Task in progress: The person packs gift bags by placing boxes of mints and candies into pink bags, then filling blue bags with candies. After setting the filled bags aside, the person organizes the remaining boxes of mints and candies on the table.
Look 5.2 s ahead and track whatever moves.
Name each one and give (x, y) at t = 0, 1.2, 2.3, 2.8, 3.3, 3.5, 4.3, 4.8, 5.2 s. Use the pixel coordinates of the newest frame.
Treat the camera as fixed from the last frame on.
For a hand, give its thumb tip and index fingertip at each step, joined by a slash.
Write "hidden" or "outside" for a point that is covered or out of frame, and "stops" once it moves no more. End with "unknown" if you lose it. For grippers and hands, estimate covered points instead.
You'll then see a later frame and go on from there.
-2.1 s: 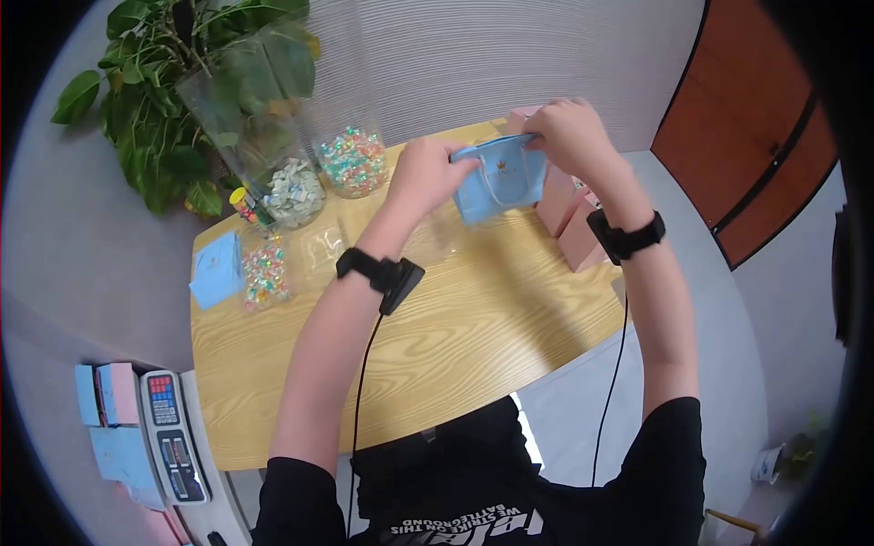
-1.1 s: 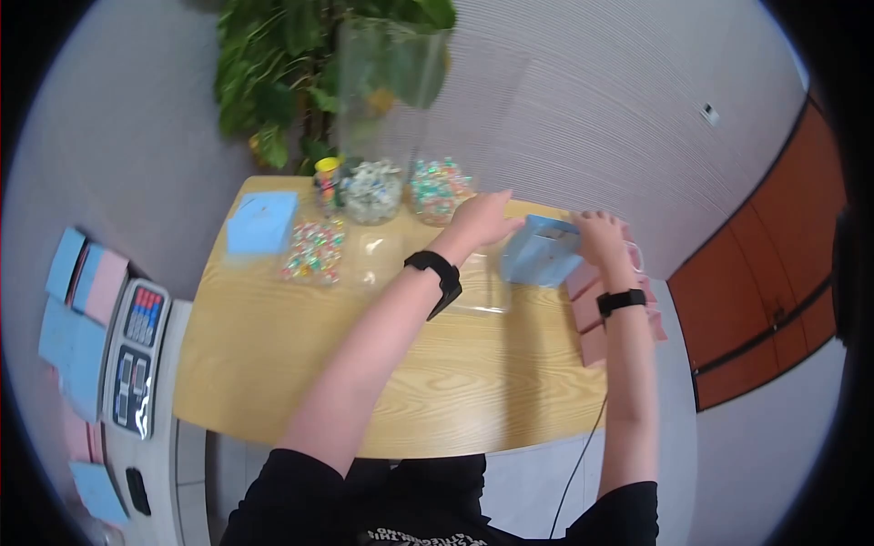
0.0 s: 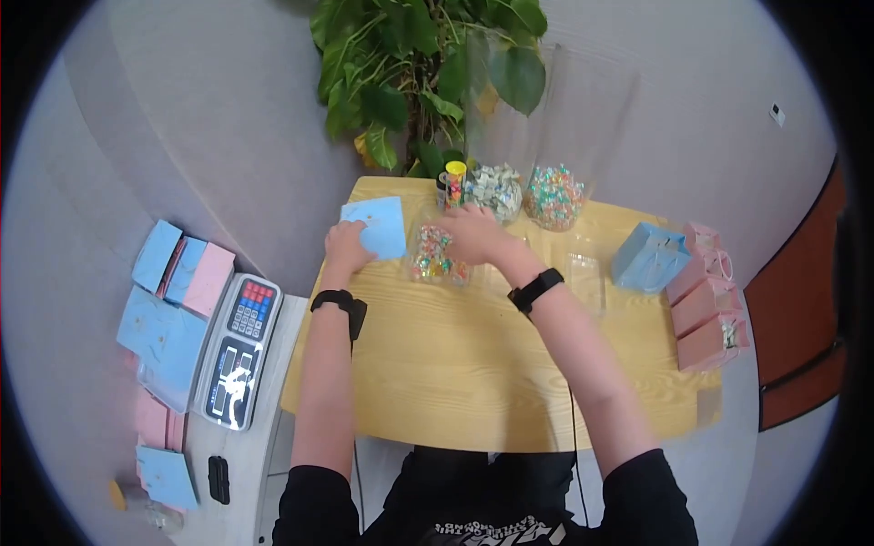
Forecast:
blue paper gift bag: (374, 228) (528, 212) (546, 250) (552, 271) (487, 273) (467, 296) (385, 314) (371, 319) (379, 320)
left hand: (372, 258)/(363, 227) (496, 213)/(481, 190) (504, 206)/(492, 182) (522, 218)/(528, 200) (436, 231)/(446, 215) (412, 260)/(423, 248) (325, 301)/(353, 294) (322, 298)/(343, 305) (328, 301)/(344, 301)
right hand: (453, 249)/(432, 226) (560, 241)/(569, 200) (562, 256)/(547, 226) (542, 314)/(535, 268) (486, 316)/(482, 250) (466, 327)/(459, 275) (428, 318)/(423, 285) (422, 253)/(427, 233) (422, 270)/(430, 241)

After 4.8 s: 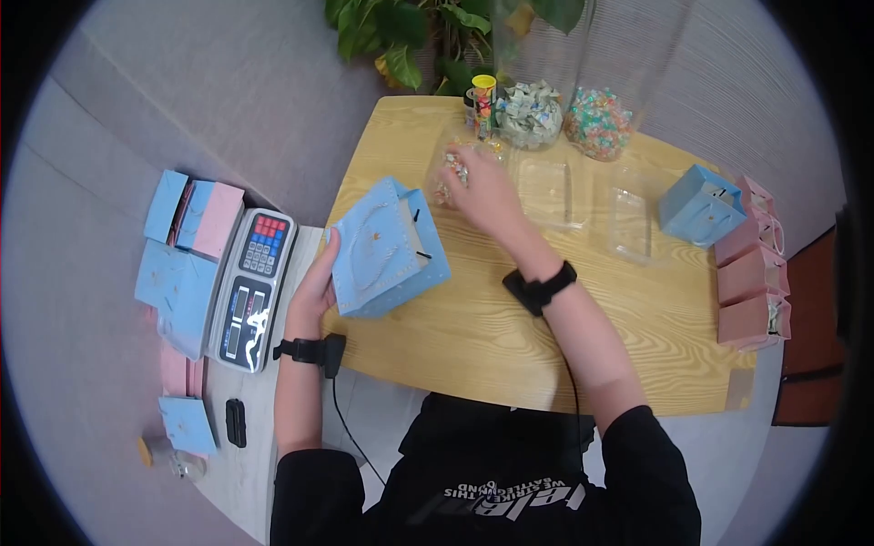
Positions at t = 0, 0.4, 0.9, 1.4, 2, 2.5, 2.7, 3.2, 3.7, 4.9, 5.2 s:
blue paper gift bag: (388, 250) (397, 251) (396, 244) (396, 237) (394, 238) (399, 240) (401, 239) (406, 237) stops
bunch of colorful wrapped candies: (453, 172) (456, 169) (457, 172) (463, 168) (423, 191) (478, 168) (478, 168) (478, 168) (466, 166) (464, 164) (466, 151)
left hand: (331, 229)/(358, 234) (339, 232)/(360, 230) (342, 218)/(364, 225) (343, 213)/(366, 217) (345, 209)/(369, 215) (355, 206)/(371, 210) unknown
right hand: (444, 176)/(450, 152) (448, 194)/(458, 163) (463, 176)/(454, 163) (475, 165)/(464, 154) (422, 199)/(415, 190) (415, 235)/(409, 223) (419, 236)/(414, 224) (420, 233)/(416, 224) (459, 162)/(459, 136) (453, 166)/(457, 154) (454, 163)/(458, 151)

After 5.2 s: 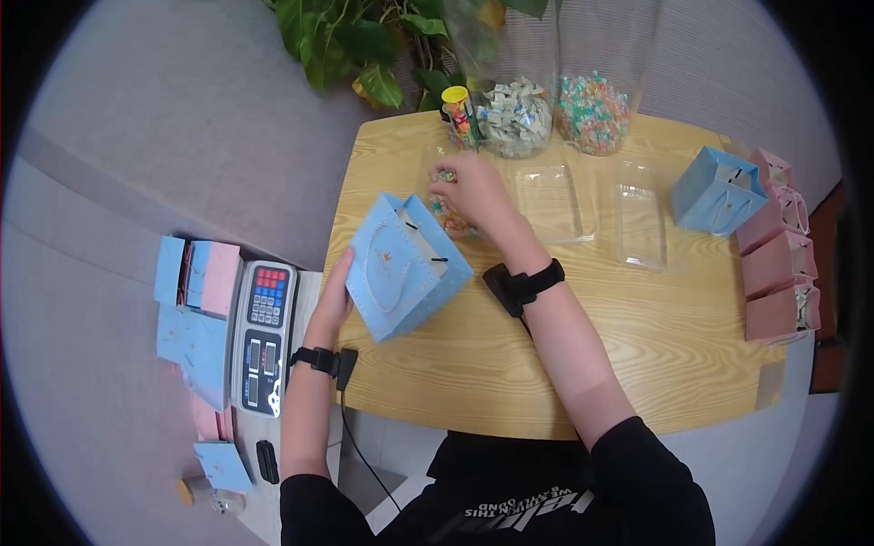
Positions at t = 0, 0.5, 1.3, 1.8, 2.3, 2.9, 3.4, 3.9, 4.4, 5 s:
blue paper gift bag: (404, 266) (401, 266) (397, 272) (397, 273) (397, 267) (381, 274) (388, 265) (388, 266) (388, 267) (380, 271)
bunch of colorful wrapped candies: (445, 179) (430, 201) (462, 189) (462, 189) (462, 189) (449, 215) (453, 222) (455, 215) (410, 208) (463, 218)
right hand: (436, 192)/(439, 177) (422, 221)/(418, 203) (409, 263)/(402, 254) (402, 256)/(395, 253) (454, 224)/(453, 222) (454, 250)/(453, 208) (463, 218)/(463, 214) (467, 211)/(455, 202) (410, 215)/(407, 203) (380, 278)/(373, 269)

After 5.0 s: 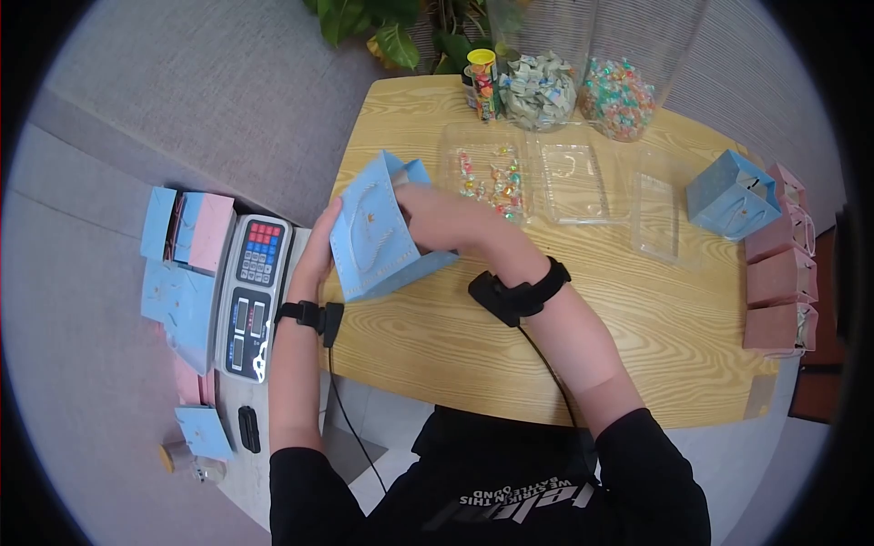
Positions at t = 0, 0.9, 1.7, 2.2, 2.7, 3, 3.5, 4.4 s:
bunch of colorful wrapped candies: (490, 182) (490, 182) (469, 189) (462, 186) (463, 180) (461, 180) (463, 169) (468, 181)
right hand: (387, 238)/(379, 227) (412, 193)/(404, 185) (481, 199)/(481, 169) (463, 178)/(474, 166) (471, 182)/(485, 180) (463, 181)/(477, 177) (477, 183)/(472, 167) (483, 183)/(471, 174)

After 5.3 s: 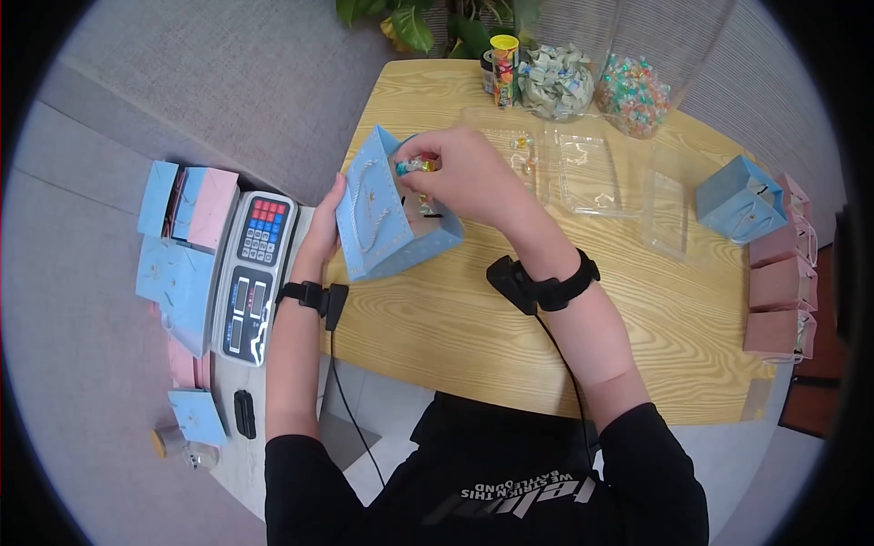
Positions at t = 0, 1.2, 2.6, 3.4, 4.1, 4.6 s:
bunch of colorful wrapped candies: (418, 165) (499, 173) (489, 160) (499, 130) hidden hidden
right hand: (409, 181)/(405, 169) (520, 158)/(516, 141) (495, 163)/(493, 129) (491, 145)/(487, 130) (388, 209)/(383, 196) (399, 222)/(382, 214)

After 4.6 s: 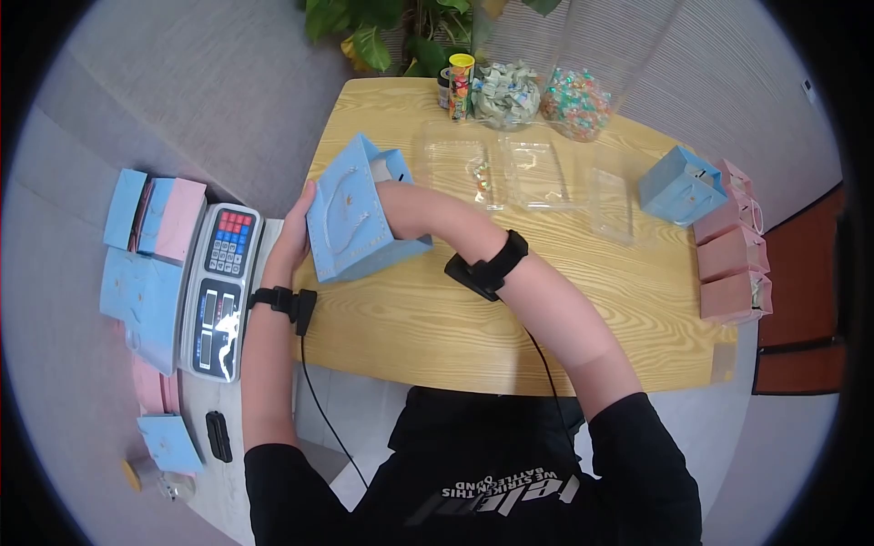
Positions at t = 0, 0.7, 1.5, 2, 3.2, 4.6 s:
blue paper gift bag: (358, 214) (366, 212) (350, 215) (349, 222) (598, 279) (629, 309)
left hand: (308, 180)/(336, 189) (309, 180)/(334, 191) (306, 179)/(334, 188) (298, 188)/(326, 194) (563, 303)/(563, 255) (614, 300)/(626, 268)
right hand: (368, 224)/(351, 217) (477, 167)/(475, 169) (350, 220)/(343, 205) (377, 234)/(372, 223) (636, 289)/(638, 244) (652, 305)/(654, 293)

